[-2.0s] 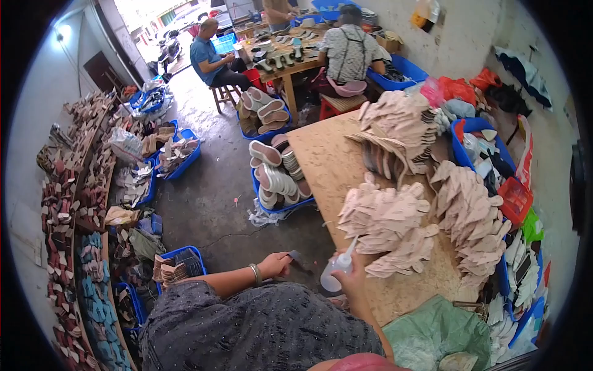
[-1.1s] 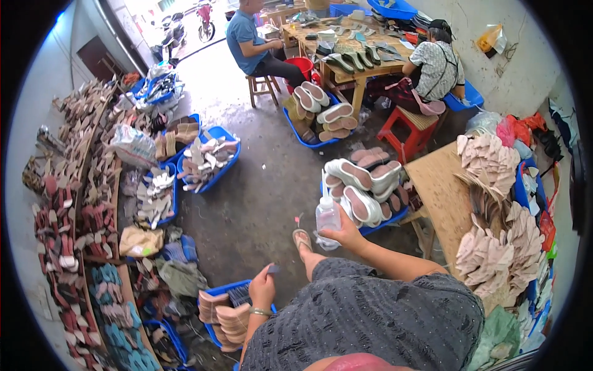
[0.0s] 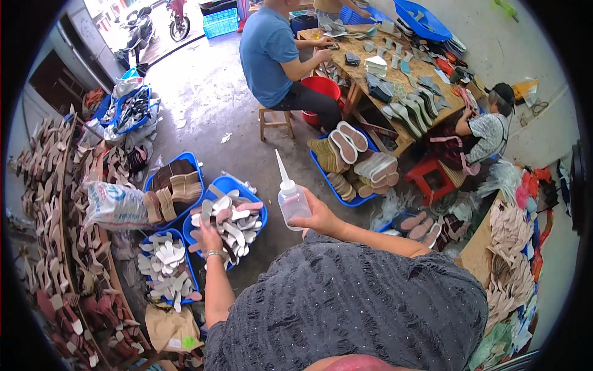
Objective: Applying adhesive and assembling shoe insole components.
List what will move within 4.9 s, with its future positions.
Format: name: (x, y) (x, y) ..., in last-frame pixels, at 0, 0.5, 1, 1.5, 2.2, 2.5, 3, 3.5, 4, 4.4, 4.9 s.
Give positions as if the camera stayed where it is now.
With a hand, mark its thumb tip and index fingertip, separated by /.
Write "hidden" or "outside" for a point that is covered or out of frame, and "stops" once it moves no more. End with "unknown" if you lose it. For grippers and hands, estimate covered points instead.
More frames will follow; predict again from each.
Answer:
clear plastic glue squeeze bottle: (293, 202) (252, 90) (211, 53) (222, 24) outside outside (294, 11) (284, 0) outside outside outside
long dark metal blade: (207, 211) (189, 144) (182, 98) (180, 67) (242, 19) (284, 13) hidden hidden hidden hidden hidden
stack of grey insoles with blue toes: hidden hidden hidden (373, 34) (373, 34) (373, 34) (306, 73) (310, 61) (291, 52) (288, 47) (283, 43)
left hand: (212, 229)/(200, 217) (206, 210)/(207, 207) (168, 155)/(170, 152) (178, 72)/(178, 68) (243, 12)/(249, 13) (282, 12)/(289, 17) (287, 15)/(291, 20) (282, 2)/(294, 6) outside/(279, 1) outside outside
right hand: (290, 224)/(291, 187) (252, 100)/(251, 84) (206, 57)/(214, 51) (215, 25)/(225, 25) outside outside/(297, 2) (290, 8)/(296, 15) outside/(287, 3) outside/(284, 2) outside outside

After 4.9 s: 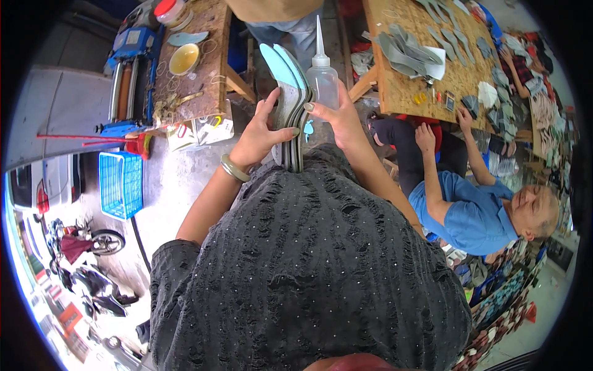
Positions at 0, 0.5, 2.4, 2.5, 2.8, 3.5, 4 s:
clear plastic glue squeeze bottle: (322, 85) (251, 61) (223, 72) (223, 72) (220, 70) (214, 71) (208, 69)
stack of grey insoles with blue toes: (291, 103) (243, 107) (212, 93) (212, 93) (211, 96) stops
left hand: (292, 134)/(278, 91) (234, 103)/(221, 94) (202, 90)/(183, 89) (202, 90)/(184, 90) (201, 90)/(187, 93) (200, 91)/(189, 97) (200, 92)/(190, 98)
right hand: (312, 107)/(322, 76) (252, 80)/(255, 54) (238, 84)/(234, 66) (237, 83)/(234, 66) (234, 81)/(233, 67) (229, 80)/(231, 70) (223, 79)/(226, 70)

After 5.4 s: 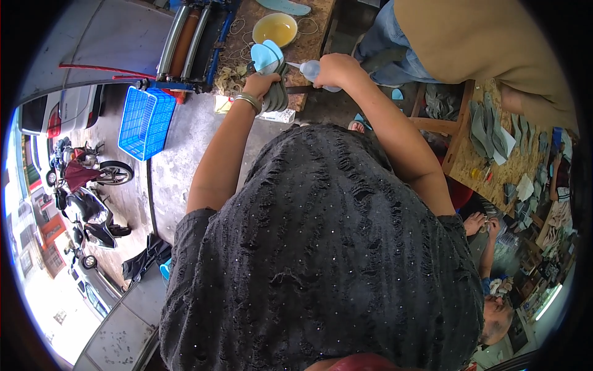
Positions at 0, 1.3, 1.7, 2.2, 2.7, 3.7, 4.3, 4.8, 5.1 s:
clear plastic glue squeeze bottle: (311, 70) (297, 51) stops
long dark metal blade: hidden hidden hidden (255, 97) (280, 99) (287, 110) (218, 107) (272, 103) (252, 95)
stack of grey insoles with blue toes: (271, 72) (260, 78) (255, 86) (225, 90) (225, 105) (226, 121) (242, 93) (267, 77) (263, 80)
single grey insole with blue toe: hidden hidden (267, 90) (275, 74) (437, 105) (500, 92) stops
left hand: (278, 76)/(274, 79) (268, 83)/(258, 81) (262, 89)/(259, 87) (223, 96)/(229, 88) (215, 113)/(225, 106) (243, 129)/(235, 122) (249, 106)/(235, 99) (258, 101)/(258, 85) (252, 106)/(251, 88)
right hand: (320, 87)/(327, 75) (303, 68)/(313, 55) (283, 105)/(277, 100) (308, 97)/(301, 90) (424, 128)/(422, 121) (409, 77)/(404, 79) (286, 113)/(265, 90) (317, 100)/(299, 81) (305, 114)/(290, 94)

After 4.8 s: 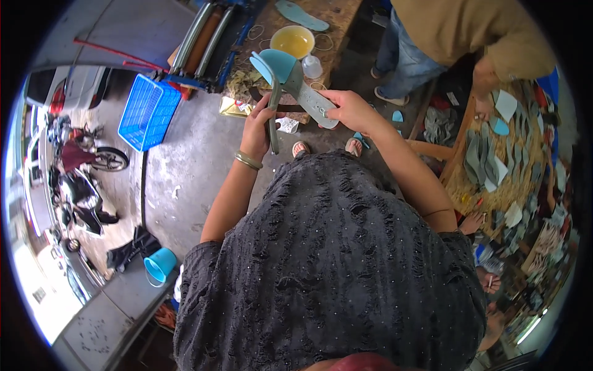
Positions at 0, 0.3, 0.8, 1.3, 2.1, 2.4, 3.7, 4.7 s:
clear plastic glue squeeze bottle: (311, 66) (311, 66) (313, 67) (304, 64) (281, 80) (285, 74) (306, 74) (304, 76)
long dark metal blade: (284, 113) (267, 103) (258, 113) (229, 112) (220, 109) (221, 107) (236, 96) (251, 105)
stack of grey insoles with blue toes: (283, 88) (280, 90) (243, 104) (242, 101) (237, 98) (239, 95) (260, 87) (255, 90)
left hand: (271, 110)/(272, 94) (266, 114)/(265, 96) (232, 137)/(229, 111) (235, 127)/(233, 107) (245, 119)/(228, 103) (254, 117)/(228, 104) (262, 102)/(249, 95) (246, 110)/(245, 99)
right hand: (328, 116)/(312, 96) (315, 128)/(303, 108) (313, 81)/(320, 55) (306, 76)/(306, 57) (299, 98)/(293, 78) (301, 89)/(300, 75) (304, 86)/(307, 70) (287, 102)/(279, 93)

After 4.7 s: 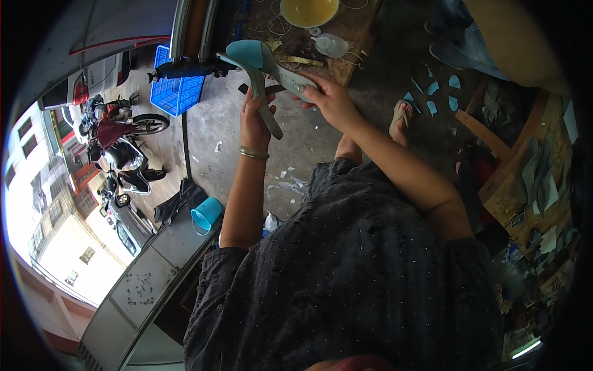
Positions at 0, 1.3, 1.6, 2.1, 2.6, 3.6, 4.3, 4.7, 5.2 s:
clear plastic glue squeeze bottle: (331, 45) (331, 45) (331, 45) (331, 45) (331, 45) (331, 45) (329, 88) (331, 155) (331, 160)
long dark metal blade: (265, 90) (284, 138) (258, 155) hidden hidden (275, 83) (268, 88) (265, 76) hidden
stack of grey insoles with blue toes: (264, 74) (239, 110) (241, 100) (260, 88) (249, 97) (258, 102) (242, 100) (234, 87) (240, 94)
left hand: (258, 99)/(258, 82) (219, 109)/(252, 97) (211, 131)/(244, 131) (217, 134)/(188, 107) (235, 90)/(243, 72) (242, 96)/(250, 91) (224, 100)/(231, 96) (215, 93)/(219, 89) (219, 97)/(223, 92)
right hand: (304, 89)/(295, 76) (214, 111)/(230, 93) (248, 37)/(251, 54) (231, 11)/(243, 26) (244, 102)/(253, 74) (339, 61)/(348, 39) (332, 105)/(326, 69) (335, 175)/(331, 136) (331, 182)/(341, 142)

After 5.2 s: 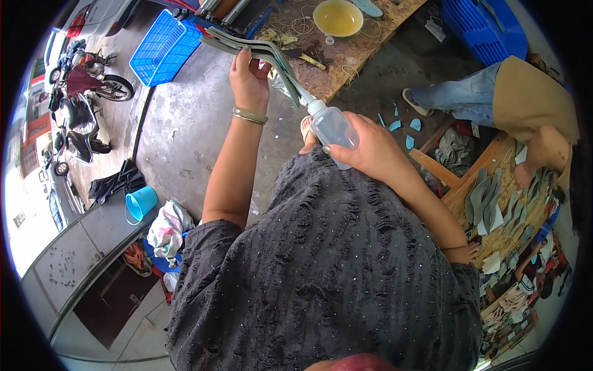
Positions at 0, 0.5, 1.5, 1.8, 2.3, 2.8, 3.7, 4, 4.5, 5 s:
clear plastic glue squeeze bottle: (334, 131) (343, 115) (355, 113) (356, 111) (349, 112) (351, 114) (355, 114) (361, 115) (361, 109) (359, 109)
stack of grey insoles with blue toes: (264, 56) (268, 53) (277, 36) (277, 34) (277, 33) (274, 34) (280, 29) (279, 27) (283, 24) (286, 31)
left hand: (246, 50)/(250, 49) (252, 49)/(256, 50) (263, 30)/(263, 30) (268, 26)/(257, 26) (270, 28)/(257, 26) (269, 28)/(257, 26) (279, 28)/(263, 22) (281, 27)/(265, 19) (288, 26)/(269, 15) (281, 21)/(273, 19)
right hand: (332, 148)/(343, 119) (345, 136)/(363, 108) (354, 133)/(367, 97) (355, 130)/(368, 97) (346, 128)/(358, 98) (347, 127)/(358, 98) (358, 124)/(354, 105) (368, 119)/(353, 111) (364, 118)/(355, 101) (359, 121)/(360, 93)

